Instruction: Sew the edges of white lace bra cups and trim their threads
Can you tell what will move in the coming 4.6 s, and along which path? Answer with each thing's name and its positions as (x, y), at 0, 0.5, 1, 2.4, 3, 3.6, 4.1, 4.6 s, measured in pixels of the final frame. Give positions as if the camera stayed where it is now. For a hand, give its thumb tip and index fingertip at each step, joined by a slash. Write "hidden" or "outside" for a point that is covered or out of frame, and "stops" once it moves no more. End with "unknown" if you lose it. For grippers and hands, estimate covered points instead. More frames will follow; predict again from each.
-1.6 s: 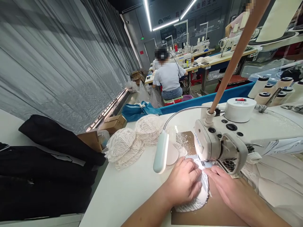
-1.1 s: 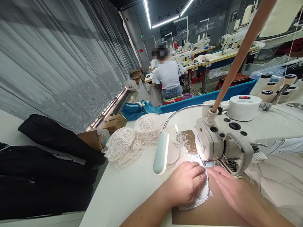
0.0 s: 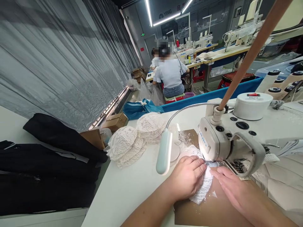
white lace bra cup: (201, 178) (197, 165) (196, 163) (196, 165) (195, 164) (194, 163) (194, 163) (193, 160)
left hand: (205, 178)/(209, 167) (204, 179)/(207, 169) (201, 177)/(199, 179) (204, 181)/(201, 182) (205, 186)/(201, 188) (206, 193)/(211, 189) (208, 196)/(212, 191) (210, 193)/(211, 184)
right hand: (224, 180)/(210, 170) (226, 179)/(208, 168) (224, 180)/(208, 169) (227, 187)/(216, 187) (229, 190)/(215, 186) (233, 197)/(216, 196) (231, 197)/(218, 198) (232, 196)/(214, 193)

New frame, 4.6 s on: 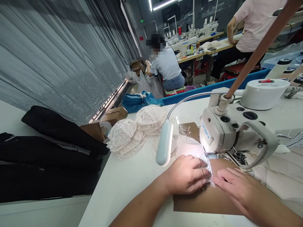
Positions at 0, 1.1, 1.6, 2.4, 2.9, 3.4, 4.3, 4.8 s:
white lace bra cup: (192, 152) (190, 148) (188, 143) (187, 143) (191, 165) (195, 165) (191, 165) (192, 164)
left hand: (209, 183)/(210, 174) (206, 171)/(208, 161) (204, 165)/(206, 156) (205, 167)/(200, 153) (209, 211)/(203, 192) (203, 182)/(202, 183) (204, 184)/(209, 176) (206, 183)/(211, 173)
right hand: (230, 185)/(212, 183) (230, 176)/(210, 169) (231, 170)/(209, 160) (224, 171)/(211, 164) (227, 171)/(211, 165) (220, 177)/(213, 181) (219, 182)/(218, 188) (219, 180)/(218, 187)

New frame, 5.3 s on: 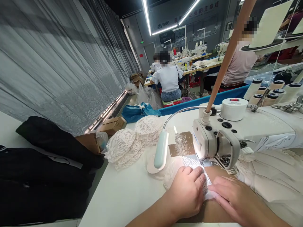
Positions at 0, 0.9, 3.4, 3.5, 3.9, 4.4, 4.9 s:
white lace bra cup: (187, 170) (185, 164) (201, 226) outside outside outside (200, 218)
metal thread snips: hidden hidden hidden (218, 197) (206, 193) (207, 193) (209, 189)
left hand: (204, 191)/(206, 182) (197, 181)/(203, 169) (200, 204)/(200, 194) (200, 204)/(201, 195) (199, 203)/(198, 201) (200, 203)/(201, 201) (185, 196)/(187, 185)
right hand: (216, 189)/(217, 198) (212, 183)/(205, 183) unknown

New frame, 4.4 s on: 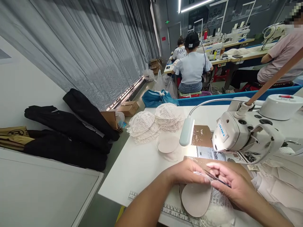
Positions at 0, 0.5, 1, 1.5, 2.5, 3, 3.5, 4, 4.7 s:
white lace bra cup: (205, 202) (206, 195) (207, 197) (206, 199) (207, 202) (210, 203) (212, 200) (212, 205) (214, 208)
left hand: (211, 184)/(209, 183) (196, 175)/(198, 168) (210, 181)/(209, 179) (212, 183)/(206, 184) (214, 187)/(200, 185) (199, 187)/(202, 179) (197, 177)/(195, 172) (210, 184)/(206, 184) (214, 187)/(204, 188)
right hand: (210, 178)/(204, 171) (211, 176)/(213, 186) (216, 173)/(208, 170) (211, 179)/(202, 175) (208, 176)/(206, 182) (208, 180)/(212, 187) (210, 177)/(212, 186) (211, 182)/(210, 183) (210, 182)/(206, 185)

